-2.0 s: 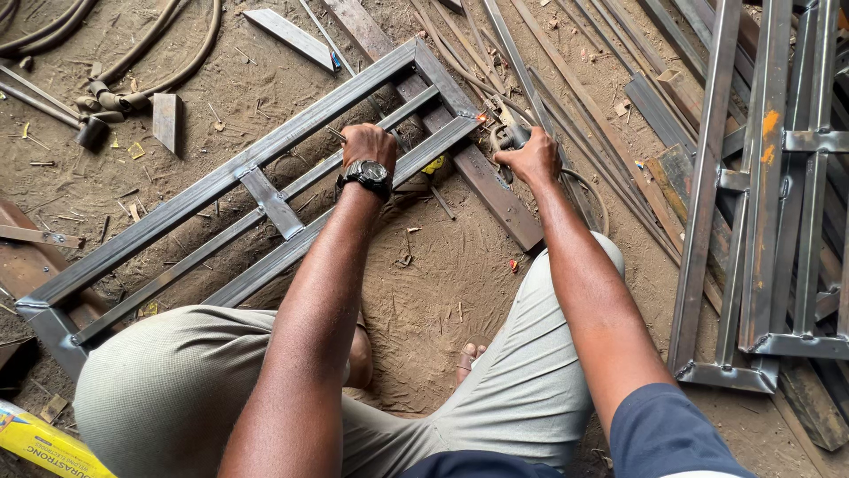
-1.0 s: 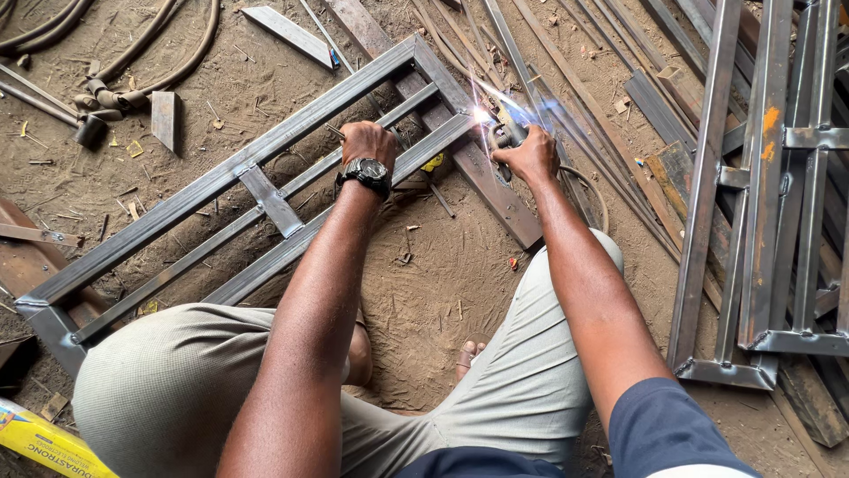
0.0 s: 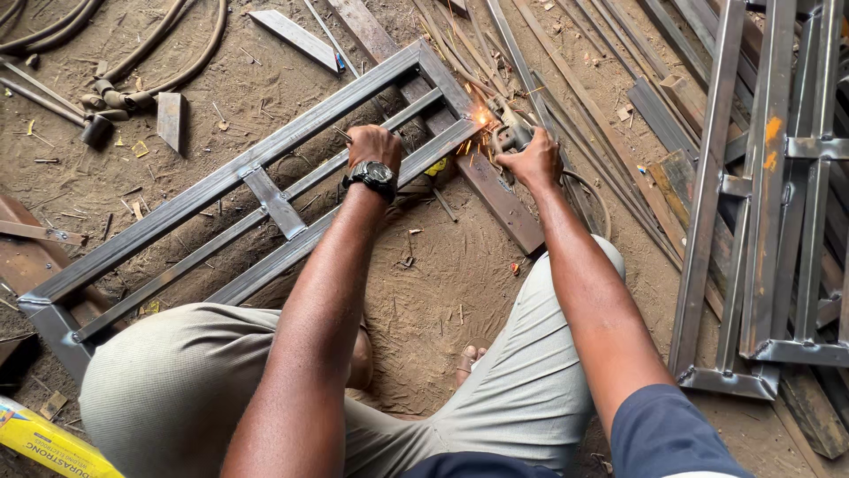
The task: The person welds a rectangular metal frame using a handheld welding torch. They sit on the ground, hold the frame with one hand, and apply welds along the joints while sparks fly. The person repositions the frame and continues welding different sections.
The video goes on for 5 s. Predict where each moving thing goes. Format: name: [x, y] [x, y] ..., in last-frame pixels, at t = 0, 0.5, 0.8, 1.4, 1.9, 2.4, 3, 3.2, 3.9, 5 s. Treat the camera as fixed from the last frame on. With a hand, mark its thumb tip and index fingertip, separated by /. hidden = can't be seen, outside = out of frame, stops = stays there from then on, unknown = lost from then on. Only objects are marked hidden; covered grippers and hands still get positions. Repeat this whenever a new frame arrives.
welding torch (electrode holder) with cable: [512, 131] [478, 112] [470, 108] [468, 108] [468, 109] [462, 105] [453, 107] [465, 114] [477, 124] [523, 116]
thin welding rod: [342, 134] [357, 138] [360, 136] [364, 137] [365, 136] [367, 136] [337, 138] [325, 140] [335, 141] [336, 137]
right hand: [496, 145]/[536, 123] [460, 131]/[492, 99] [453, 128]/[486, 95] [450, 127]/[485, 94] [450, 128]/[485, 92] [452, 125]/[476, 94] [458, 117]/[467, 95] [475, 101]/[486, 86] [451, 150]/[502, 113] [513, 77]/[512, 89]

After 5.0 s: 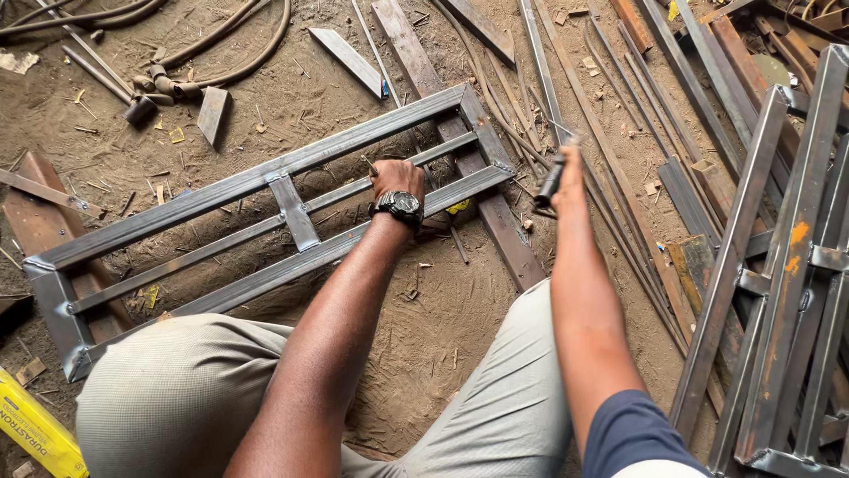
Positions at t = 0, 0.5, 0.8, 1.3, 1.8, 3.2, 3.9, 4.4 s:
welding torch (electrode holder) with cable: [553, 177] [511, 160] [503, 163] stops
right hand: [550, 139]/[547, 148] [494, 178]/[520, 152] [487, 183]/[522, 155] [478, 183]/[524, 151] stops

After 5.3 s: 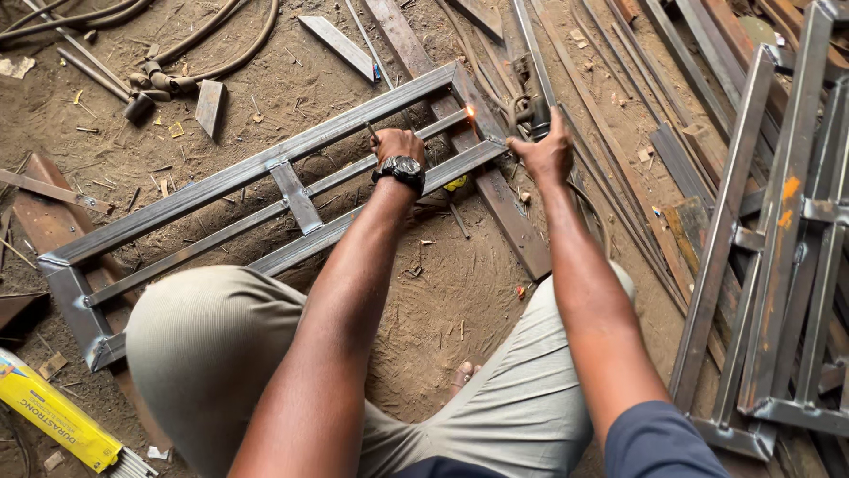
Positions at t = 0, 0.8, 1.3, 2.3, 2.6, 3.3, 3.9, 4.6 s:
welding torch (electrode holder) with cable: [532, 109] [560, 132] [511, 111] [476, 80] stops
rectangular steel tube frame: [295, 198] [276, 211] [276, 205] [294, 191] stops
thin welding rod: [371, 133] [300, 159] [260, 162] [309, 127] stops
left hand: [407, 152]/[390, 158] [357, 164]/[339, 170] [313, 147]/[313, 159] [353, 140]/[338, 148] [353, 145]/[337, 150] stops
right hand: [509, 137]/[555, 102] [559, 185]/[603, 117] [505, 147]/[523, 95] [464, 103]/[492, 54] [463, 105]/[493, 58] [459, 104]/[489, 55] [463, 100]/[494, 55] [462, 106]/[491, 63]

